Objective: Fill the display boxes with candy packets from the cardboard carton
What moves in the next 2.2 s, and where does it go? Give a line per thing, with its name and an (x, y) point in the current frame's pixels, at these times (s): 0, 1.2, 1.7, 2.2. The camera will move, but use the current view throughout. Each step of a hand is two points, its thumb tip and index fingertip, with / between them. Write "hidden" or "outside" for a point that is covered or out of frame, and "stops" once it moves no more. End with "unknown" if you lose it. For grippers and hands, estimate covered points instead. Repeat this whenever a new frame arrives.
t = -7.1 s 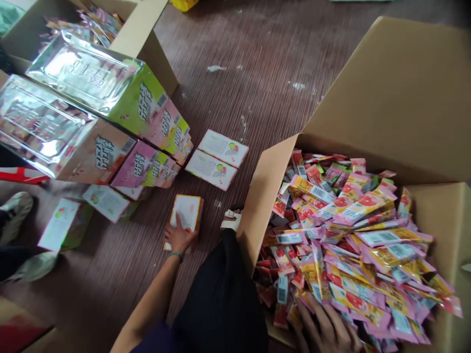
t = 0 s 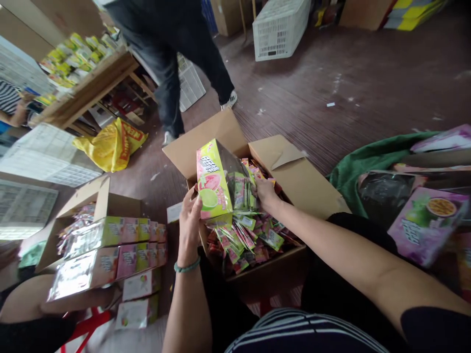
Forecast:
green and pink guava display box: (224, 182) (179, 180) (184, 191) (200, 193)
left hand: (203, 196)/(200, 186) (171, 197)/(163, 194) (175, 205)/(170, 201) (195, 207)/(188, 197)

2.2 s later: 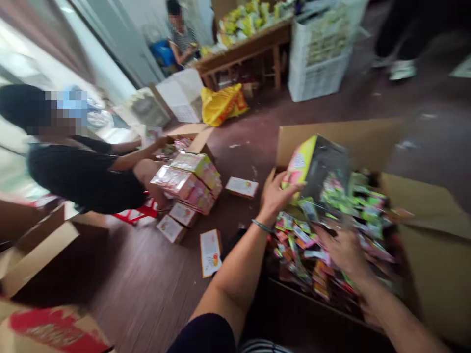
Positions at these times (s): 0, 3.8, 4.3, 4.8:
pink and orange grapefruit display box: (210, 252) (219, 249) (234, 233) (274, 193)
left hand: (309, 188)/(296, 175) (227, 244)/(206, 246) unknown

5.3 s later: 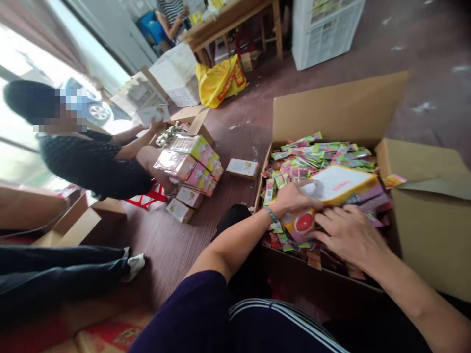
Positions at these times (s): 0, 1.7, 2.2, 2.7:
pink and orange grapefruit display box: (335, 199) (311, 183) (324, 143) (327, 157)
left hand: (317, 208)/(311, 183) (296, 157)/(298, 160) unknown
right hand: (310, 224)/(315, 225) (383, 173)/(388, 176) (365, 163)/(364, 165) (381, 157)/(369, 163)

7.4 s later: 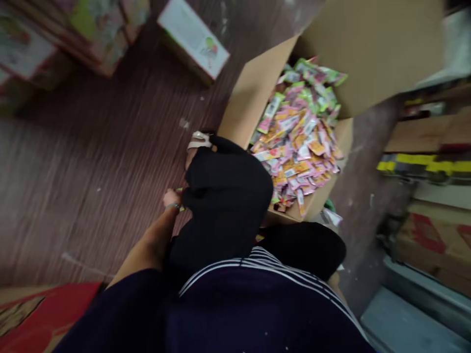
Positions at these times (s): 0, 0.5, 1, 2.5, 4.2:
green and pink guava display box: (193, 41) (193, 41) (193, 41) (193, 41) outside

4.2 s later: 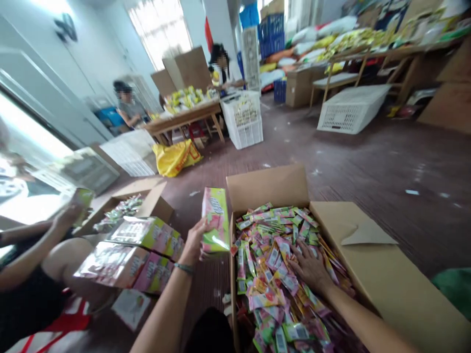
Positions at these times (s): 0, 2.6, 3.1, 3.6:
green and pink guava display box: (215, 222) (321, 303) (313, 278) (303, 248)
left hand: (214, 227)/(214, 217) (266, 240)/(272, 240) unknown

